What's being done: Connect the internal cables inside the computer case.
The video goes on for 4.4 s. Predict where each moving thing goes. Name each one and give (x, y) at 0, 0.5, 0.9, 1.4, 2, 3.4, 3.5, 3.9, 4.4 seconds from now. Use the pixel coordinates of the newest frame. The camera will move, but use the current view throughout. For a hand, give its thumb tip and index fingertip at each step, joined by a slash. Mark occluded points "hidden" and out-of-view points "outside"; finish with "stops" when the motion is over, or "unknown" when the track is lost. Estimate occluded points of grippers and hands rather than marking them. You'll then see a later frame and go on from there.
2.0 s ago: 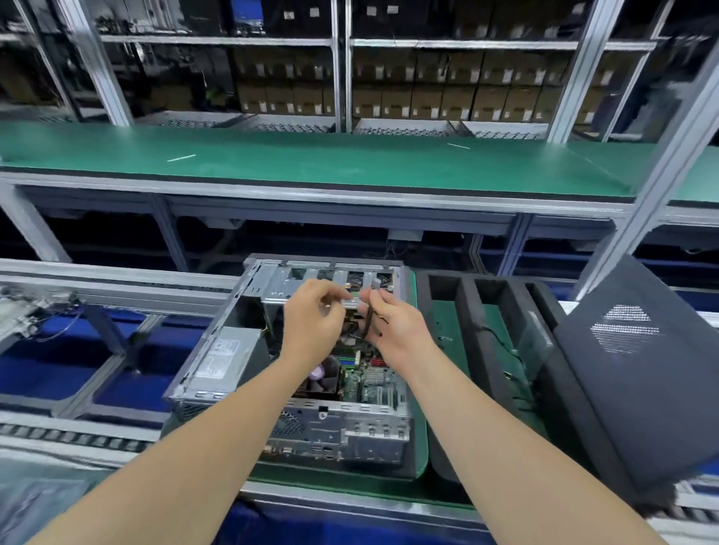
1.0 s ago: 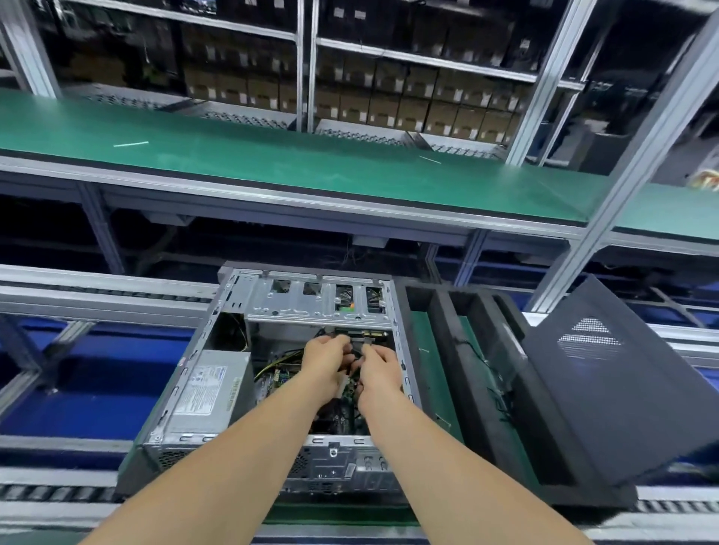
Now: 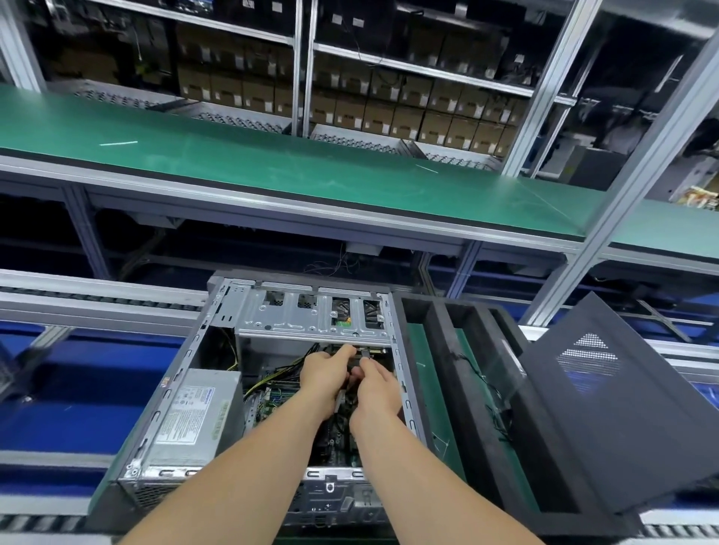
black data cable with white label: (349, 384) (350, 382) (352, 382) (350, 400) (349, 397) (360, 402) (360, 405) (365, 392) (361, 385)
left hand: (355, 351)/(348, 365) (355, 351)/(347, 365) (356, 354)/(348, 365) (323, 375)/(329, 361) (333, 376)/(331, 355) (328, 389)/(362, 391) (334, 393)/(366, 392) (362, 425)/(357, 399) (351, 398)/(341, 403)
right hand: (362, 364)/(362, 361) (359, 364)/(358, 360) (361, 364)/(358, 361) (368, 396)/(347, 396) (361, 397)/(353, 394) (360, 392)/(351, 385) (367, 397)/(352, 383) (370, 385)/(364, 369) (365, 400)/(359, 387)

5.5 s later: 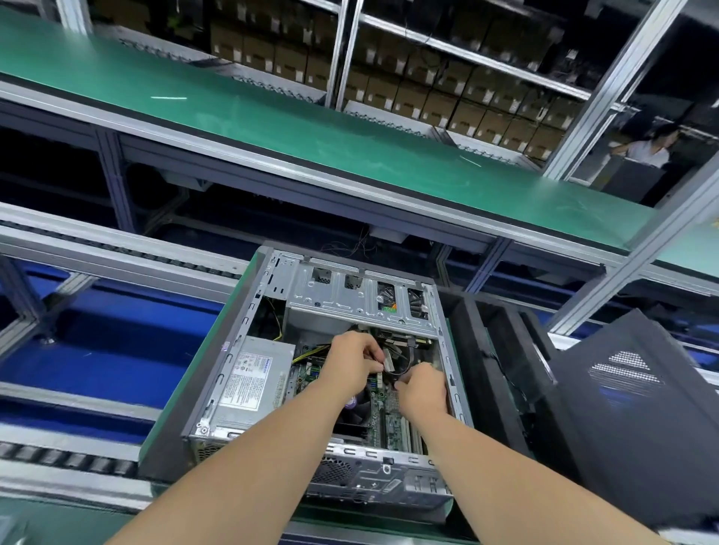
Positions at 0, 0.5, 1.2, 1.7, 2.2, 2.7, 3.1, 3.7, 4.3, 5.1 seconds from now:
left hand: (380, 367)/(380, 361) (381, 366)/(382, 349) (384, 359)/(379, 347) (384, 356)/(380, 346) (384, 356)/(379, 347) (386, 357)/(386, 353) (390, 359)/(388, 350) (388, 361)/(385, 348) (386, 360)/(382, 351) (385, 355)/(376, 353)
right hand: (400, 382)/(401, 386) (414, 381)/(406, 369) (405, 374)/(400, 371) (404, 376)/(404, 375) (396, 377)/(396, 374) (394, 371)/(399, 374) (400, 372)/(404, 372) (395, 373)/(400, 375) (400, 379)/(402, 382) (394, 371)/(402, 370)

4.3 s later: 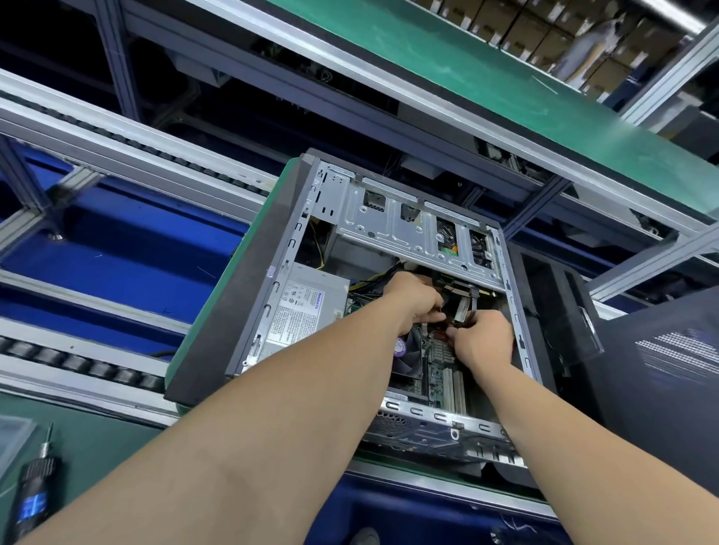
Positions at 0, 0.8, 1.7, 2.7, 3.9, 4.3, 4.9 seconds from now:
left hand: (441, 309)/(434, 298) (441, 303)/(428, 299) (436, 301)/(429, 297) (442, 306)/(423, 300) (428, 304)/(424, 293) (433, 298)/(427, 287) (433, 316)/(429, 301)
right hand: (449, 330)/(455, 334) (443, 320)/(452, 321) (444, 323)/(453, 318) (442, 324)/(454, 322) (433, 346)/(439, 339) (450, 331)/(447, 319) (462, 332)/(454, 319)

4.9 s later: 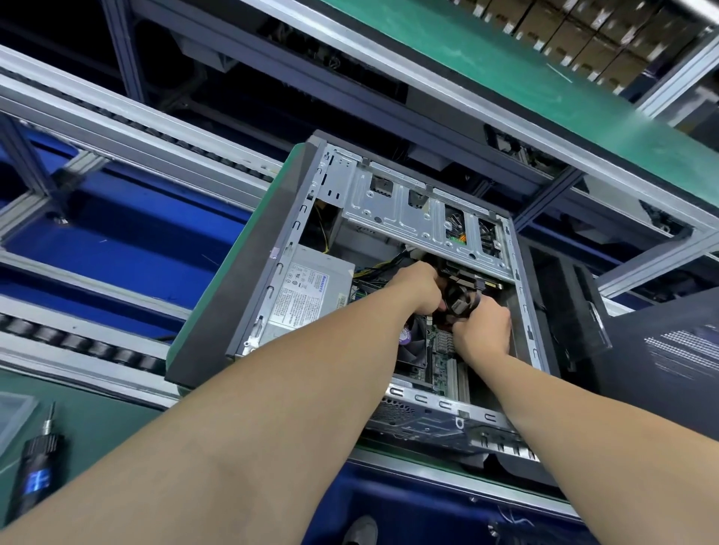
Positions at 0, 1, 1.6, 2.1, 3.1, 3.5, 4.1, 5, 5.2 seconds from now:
left hand: (439, 305)/(434, 290) (419, 272)/(420, 259) (418, 273)/(420, 260) (425, 272)/(425, 269) unknown
right hand: (467, 323)/(460, 309) (457, 319)/(457, 310) (464, 321)/(463, 309) (462, 319)/(458, 308) (471, 320)/(461, 314) (459, 316)/(457, 313) (459, 319)/(452, 310) (438, 321)/(451, 324) (452, 319)/(456, 321)

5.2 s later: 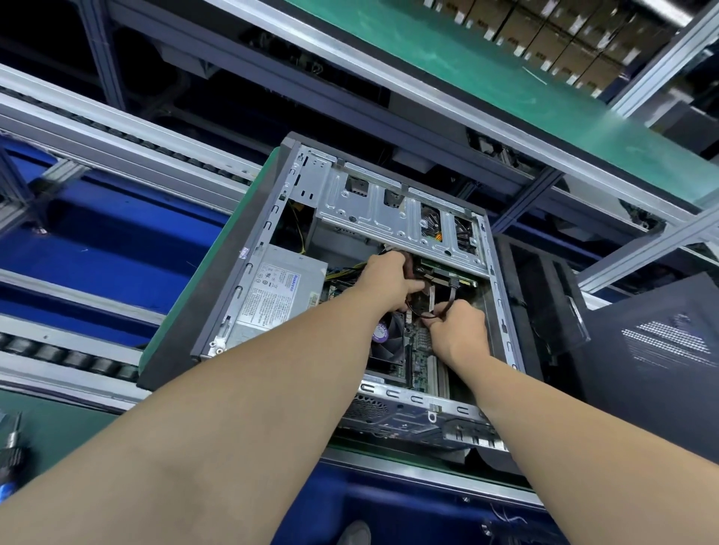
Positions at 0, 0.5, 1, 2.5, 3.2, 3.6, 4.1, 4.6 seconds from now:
left hand: (419, 283)/(404, 281) (398, 302)/(401, 288) (416, 309)/(402, 283) (398, 290)/(407, 270) (419, 310)/(401, 293) (412, 304)/(408, 293) (410, 315)/(403, 301) (404, 311)/(402, 300)
right hand: (432, 316)/(435, 318) (436, 317)/(429, 313) (425, 308)/(423, 309) (434, 312)/(438, 310) (444, 317)/(440, 312) (444, 310)/(445, 318) (444, 312)/(441, 315) (433, 317)/(431, 321)

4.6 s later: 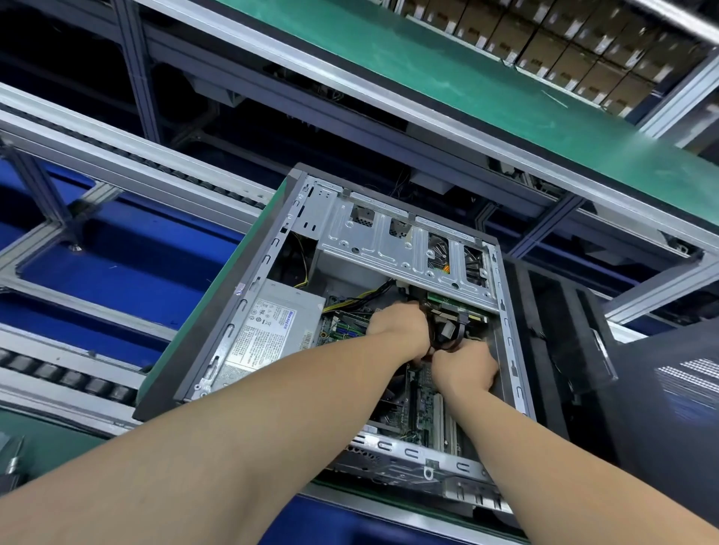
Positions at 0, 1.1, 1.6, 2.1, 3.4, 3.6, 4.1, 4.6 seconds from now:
thin black cable with connectors: hidden hidden hidden (619, 417) (606, 394) (579, 386) (686, 353) outside
left hand: (410, 344)/(408, 331) (413, 342)/(409, 335) (413, 330)/(405, 326) (450, 336)/(460, 338) (569, 393)/(588, 394) (552, 395)/(569, 395) (572, 374)/(579, 358) (624, 276)/(649, 262)
right hand: (440, 352)/(437, 356) (446, 358)/(437, 353) (453, 351)/(451, 354) (471, 322)/(454, 323) (607, 401)/(596, 378) (575, 402)/(575, 385) (655, 341)/(640, 339) (688, 267)/(681, 259)

